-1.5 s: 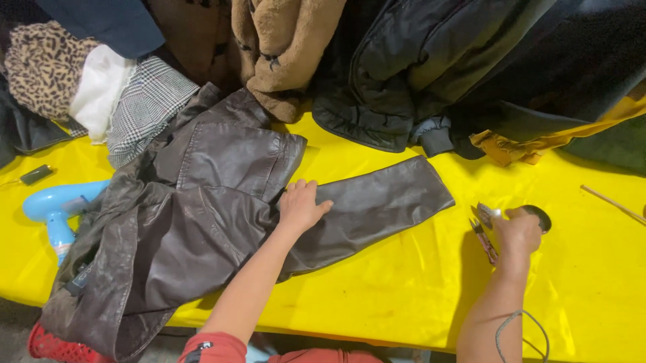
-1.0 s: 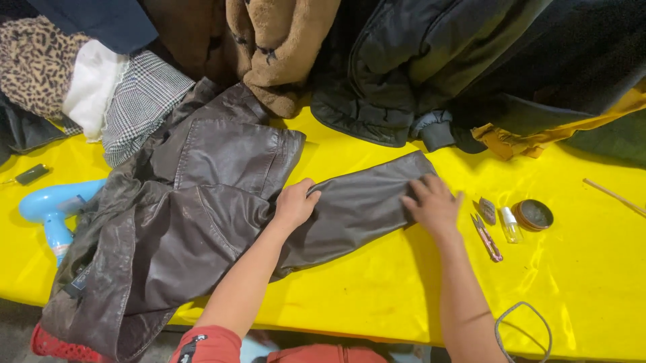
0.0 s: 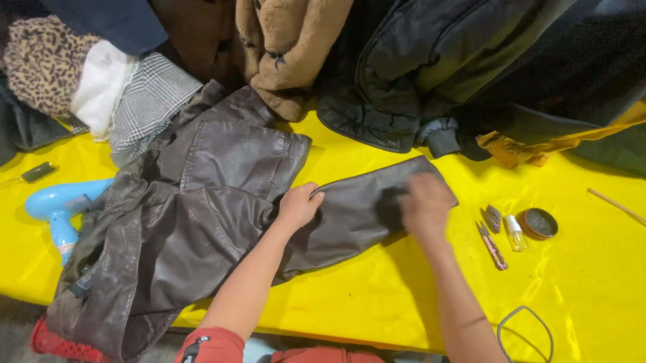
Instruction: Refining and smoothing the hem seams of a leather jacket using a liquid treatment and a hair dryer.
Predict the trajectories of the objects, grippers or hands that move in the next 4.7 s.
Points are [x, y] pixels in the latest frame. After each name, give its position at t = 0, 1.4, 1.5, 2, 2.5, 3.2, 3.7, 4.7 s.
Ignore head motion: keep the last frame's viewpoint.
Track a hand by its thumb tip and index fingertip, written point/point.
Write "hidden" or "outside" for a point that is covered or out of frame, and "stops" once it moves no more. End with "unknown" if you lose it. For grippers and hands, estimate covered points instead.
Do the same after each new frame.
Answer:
light blue hair dryer: [61, 204] [61, 204] [61, 204] [59, 200] [41, 199] [192, 192] [338, 203] [316, 181]
left hand: [320, 194]/[318, 196] [177, 181]/[161, 158] [84, 194]/[37, 176] [66, 226]/[51, 239] [65, 222]/[47, 234] [190, 228]/[179, 212] [329, 225]/[319, 212] [313, 208]/[300, 192]

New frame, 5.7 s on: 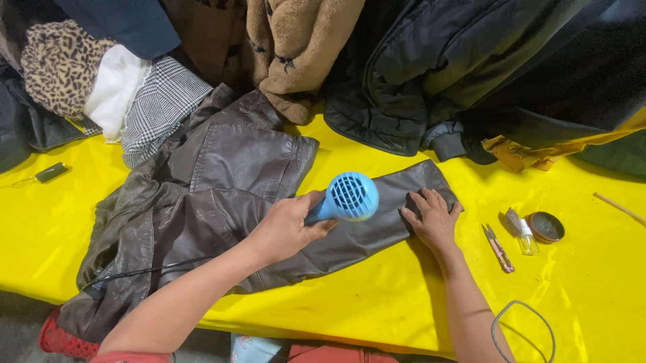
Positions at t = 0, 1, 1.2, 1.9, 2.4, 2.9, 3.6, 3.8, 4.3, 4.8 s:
light blue hair dryer: [348, 199] [322, 204] [246, 164] [7, 181] [60, 193] [66, 191] [58, 193] stops
left hand: [337, 224]/[329, 206] [312, 229]/[307, 215] [243, 200]/[228, 183] outside [49, 201]/[46, 216] [63, 197]/[41, 213] [93, 203]/[45, 189] [195, 241]/[181, 210] [221, 249]/[229, 235] [214, 212]/[199, 177]
right hand: [403, 208]/[410, 194] [404, 208]/[411, 194] [404, 208]/[411, 194] [404, 207]/[409, 194] [405, 206]/[410, 193] [406, 204]/[413, 191] [430, 202]/[444, 188] [435, 200]/[449, 181] [481, 154]/[490, 143] [437, 179]/[445, 156]

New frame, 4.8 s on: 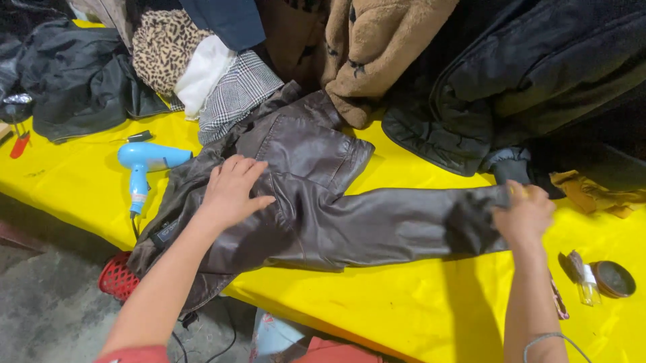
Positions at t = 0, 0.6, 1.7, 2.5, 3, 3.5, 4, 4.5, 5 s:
dark brown leather jacket: [291, 202] [293, 203] [305, 227] [304, 218] [289, 216] [296, 220] [297, 208] [323, 207] [320, 214]
left hand: [271, 199]/[264, 164] [253, 213]/[258, 199] [290, 355]/[300, 342] [286, 324]/[298, 317] [277, 252]/[269, 239] [286, 229]/[282, 220] [283, 94]/[294, 99] [344, 241]/[342, 203] [386, 160]/[381, 145]
right hand: [495, 207]/[508, 184] [456, 208]/[436, 183] [459, 217]/[460, 203] [384, 296]/[365, 237] [384, 231]/[372, 214] [370, 268]/[359, 229] [428, 190]/[421, 188] [478, 161]/[476, 153] [412, 183]/[451, 144]

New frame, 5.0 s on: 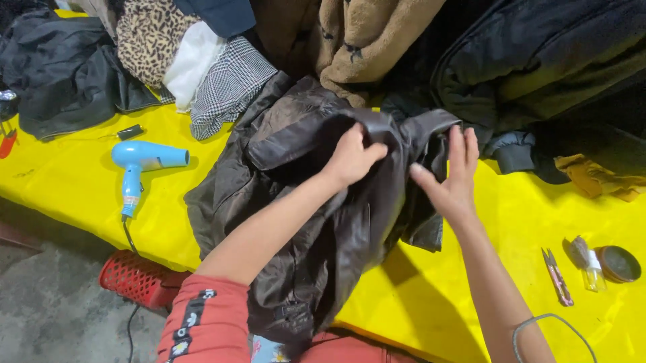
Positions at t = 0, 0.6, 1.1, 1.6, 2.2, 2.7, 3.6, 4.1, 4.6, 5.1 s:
dark brown leather jacket: [318, 207] [318, 180] [327, 206] [327, 215] [344, 207] [340, 210] [361, 205] [356, 214] [367, 196] [368, 195]
left hand: [386, 148]/[380, 133] [471, 109]/[464, 91] [410, 199]/[386, 195] [341, 211]/[344, 150] [438, 185]/[399, 166] [343, 127]/[353, 102] [427, 136]/[435, 68] [362, 198]/[379, 178] [373, 150]/[385, 138] [366, 326]/[362, 268]
right hand: [413, 172]/[454, 130] [348, 231]/[386, 168] [391, 189]/[397, 183] [386, 303]/[345, 243] [388, 322]/[350, 310] [430, 222]/[439, 215] [468, 165]/[467, 156] [454, 213]/[472, 184] [471, 210]/[521, 195] [502, 200]/[504, 197]

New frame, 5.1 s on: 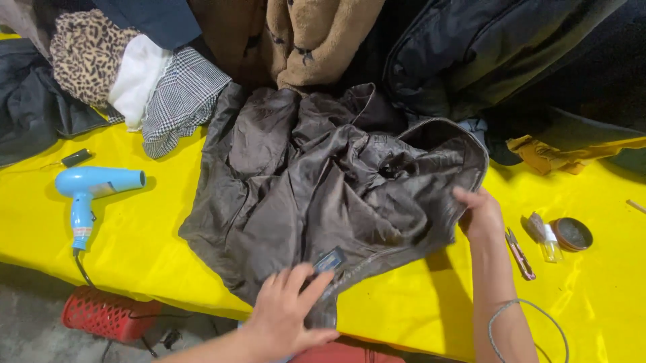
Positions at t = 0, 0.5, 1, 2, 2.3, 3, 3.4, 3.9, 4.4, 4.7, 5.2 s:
dark brown leather jacket: [328, 197] [320, 201] [322, 198] [324, 172] [326, 168] [333, 180] [338, 188] [335, 188] [337, 170] [351, 156] [316, 203]
left hand: [336, 328]/[328, 271] [327, 343]/[319, 296] [319, 333]/[305, 309] [299, 249]/[302, 235] [291, 197]/[298, 189] [314, 232]/[307, 236] [333, 263]/[314, 249] [320, 318]/[318, 318] [304, 200]/[315, 210] [268, 165]/[268, 173] [162, 180]/[158, 169]
right hand: [455, 187]/[457, 183] [405, 229]/[440, 179] [457, 170]/[467, 179] [452, 166]/[473, 164] [443, 175]/[470, 164] [348, 249]/[324, 201] [334, 247]/[307, 223] [340, 216]/[327, 222] [382, 214]/[368, 210] [409, 206]/[393, 197] [334, 235]/[339, 196]

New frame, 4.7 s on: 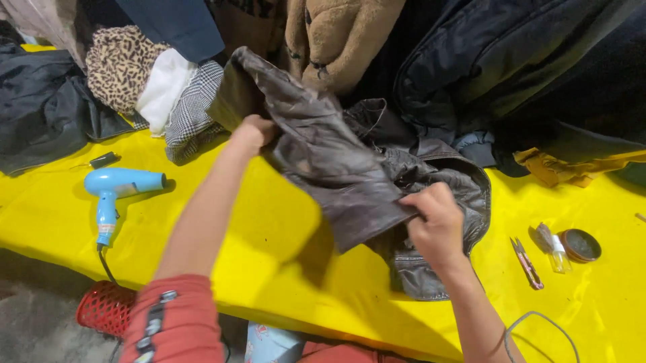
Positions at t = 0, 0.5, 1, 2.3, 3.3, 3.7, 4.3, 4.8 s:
dark brown leather jacket: [358, 166] [324, 211] [338, 184] [346, 182] [350, 181] [351, 186] stops
small dark applicator sponge: [544, 236] [544, 236] [544, 236] [544, 236] hidden hidden [570, 237] hidden
left hand: [279, 173]/[279, 181] [178, 185]/[175, 175] [217, 188]/[209, 184] [321, 265]/[329, 207] [306, 237]/[310, 226] [308, 248]/[325, 231] [362, 330]/[358, 271] [368, 348]/[372, 283]
right hand: [414, 214]/[399, 205] [341, 242]/[347, 205] [413, 190]/[416, 180] [348, 260]/[348, 227] [533, 220]/[543, 217] [532, 236]/[543, 233] [570, 245]/[570, 240] [412, 233]/[402, 232]

